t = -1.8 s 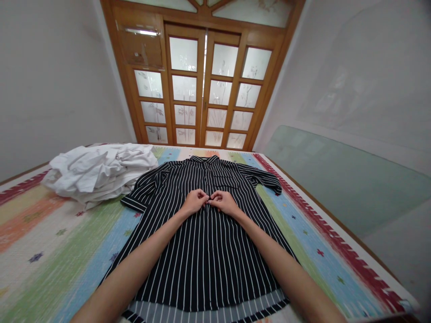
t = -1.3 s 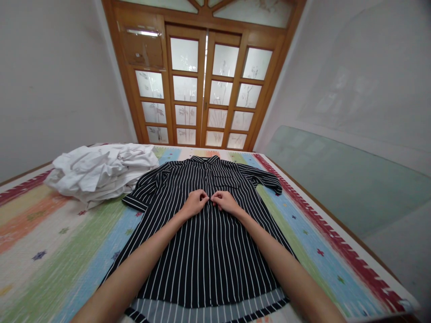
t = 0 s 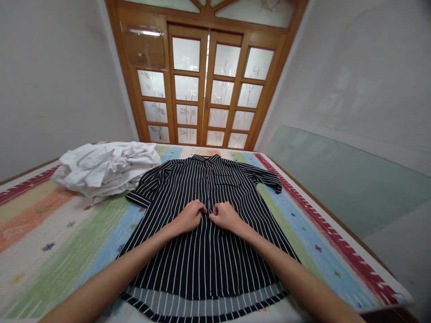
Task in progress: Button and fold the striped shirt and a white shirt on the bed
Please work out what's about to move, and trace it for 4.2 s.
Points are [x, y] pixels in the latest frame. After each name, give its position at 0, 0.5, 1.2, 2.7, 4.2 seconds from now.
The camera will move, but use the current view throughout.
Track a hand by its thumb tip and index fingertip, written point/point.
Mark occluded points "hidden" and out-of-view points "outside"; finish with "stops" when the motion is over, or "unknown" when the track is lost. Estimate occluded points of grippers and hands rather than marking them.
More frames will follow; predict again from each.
left hand: [199, 213]/[207, 215] [212, 219]/[215, 220] [212, 215]/[212, 214] [214, 215]/[207, 211] [202, 236]/[206, 237]
right hand: [212, 215]/[215, 218] [217, 213]/[217, 217] [210, 218]/[213, 219] [212, 218]/[211, 217] [207, 242]/[214, 244]

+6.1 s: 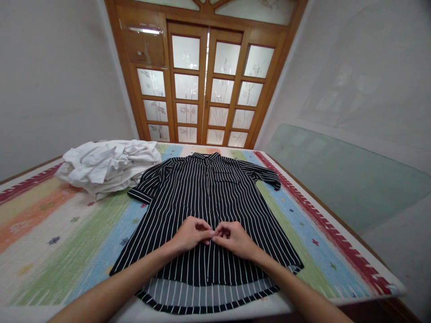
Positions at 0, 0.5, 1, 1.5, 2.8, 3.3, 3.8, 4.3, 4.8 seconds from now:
left hand: [217, 234]/[214, 236] [216, 234]/[210, 235] [213, 237]/[209, 233] [187, 283]/[189, 266] [150, 283]/[171, 273] [159, 278]/[164, 280] [196, 232]/[199, 207] [199, 223]/[202, 204] [192, 221]/[198, 226]
right hand: [212, 239]/[214, 239] [212, 237]/[214, 239] [214, 235]/[216, 240] [235, 285]/[231, 266] [238, 288]/[228, 287] [232, 279]/[228, 284] [210, 279]/[199, 247] [213, 231]/[209, 212] [220, 222]/[215, 223]

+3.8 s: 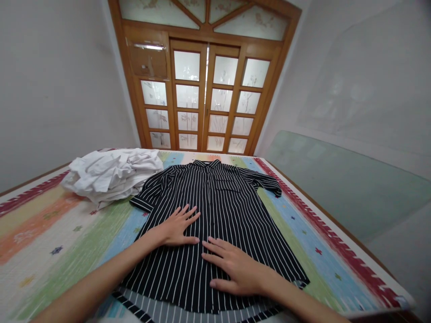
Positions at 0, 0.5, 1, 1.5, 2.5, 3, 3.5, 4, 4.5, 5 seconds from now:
left hand: [198, 240]/[201, 215] [201, 231]/[204, 211] [194, 229]/[200, 234] [194, 231]/[200, 236] [214, 195]/[210, 187] [215, 190]/[209, 177] [218, 198]/[212, 183] [218, 198]/[212, 184] [219, 197]/[216, 186] [218, 197]/[212, 186]
right hand: [213, 290]/[201, 257] [215, 239]/[211, 220] [222, 230]/[217, 231] [222, 233]/[216, 233] [255, 187]/[257, 184] [266, 181]/[273, 178] [269, 176]/[284, 171] [242, 186]/[233, 179] [242, 175]/[242, 176] [226, 186]/[218, 183]

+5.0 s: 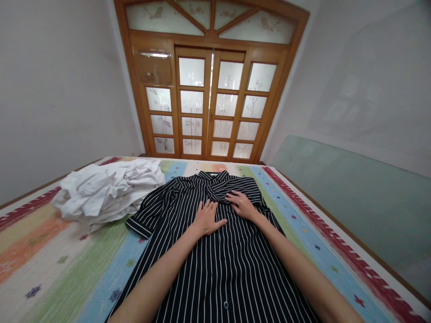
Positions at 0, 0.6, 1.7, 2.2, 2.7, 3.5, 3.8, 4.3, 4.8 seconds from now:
left hand: [226, 218]/[219, 203] [222, 208]/[220, 199] [226, 200]/[221, 191] [225, 203]/[223, 192] [222, 197]/[218, 191] [149, 215]/[133, 220] [147, 220]/[132, 223] [155, 167]/[144, 154] [201, 176]/[202, 178]
right hand: [234, 203]/[226, 198] [266, 207]/[259, 206] [253, 190]/[260, 188] [251, 188]/[256, 185] [235, 193]/[240, 187] [232, 195]/[235, 186] [217, 197]/[218, 189] [212, 199]/[215, 192] unknown

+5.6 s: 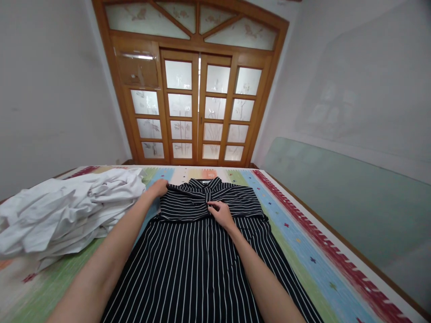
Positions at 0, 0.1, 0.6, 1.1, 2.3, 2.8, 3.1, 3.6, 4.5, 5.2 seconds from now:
left hand: [163, 189]/[168, 188] [161, 187]/[165, 185] [166, 192]/[163, 187] [171, 205]/[167, 198] [187, 196]/[186, 191] [193, 191]/[190, 188] [193, 188]/[190, 184] [194, 188]/[190, 191] [205, 201]/[199, 193] [198, 215]/[196, 206]
right hand: [209, 207]/[206, 204] [207, 209]/[204, 205] [205, 210]/[202, 201] [200, 212]/[199, 202] [205, 196]/[208, 189] [205, 195]/[209, 190] [204, 195]/[209, 189] [210, 195]/[212, 189] [226, 213]/[234, 202] [233, 228]/[236, 213]

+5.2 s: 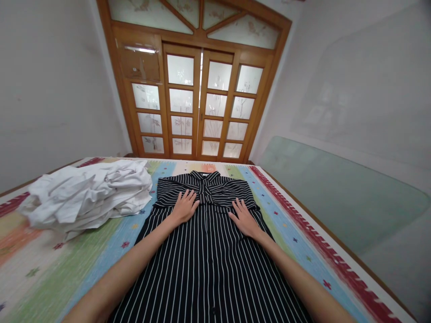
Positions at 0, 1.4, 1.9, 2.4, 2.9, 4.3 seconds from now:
black shirt with white stripes: [207, 244] [207, 244] [207, 250] [207, 240] [208, 233] [203, 237]
left hand: [199, 202]/[197, 195] [135, 274]/[133, 252] [143, 239]/[139, 236] [141, 237]/[145, 226] [142, 227]/[140, 228] [139, 232]/[135, 226]
right hand: [229, 214]/[233, 202] [270, 263]/[271, 243] [275, 247]/[275, 231] [274, 234]/[271, 226] [276, 229]/[276, 230] [261, 227]/[265, 222]

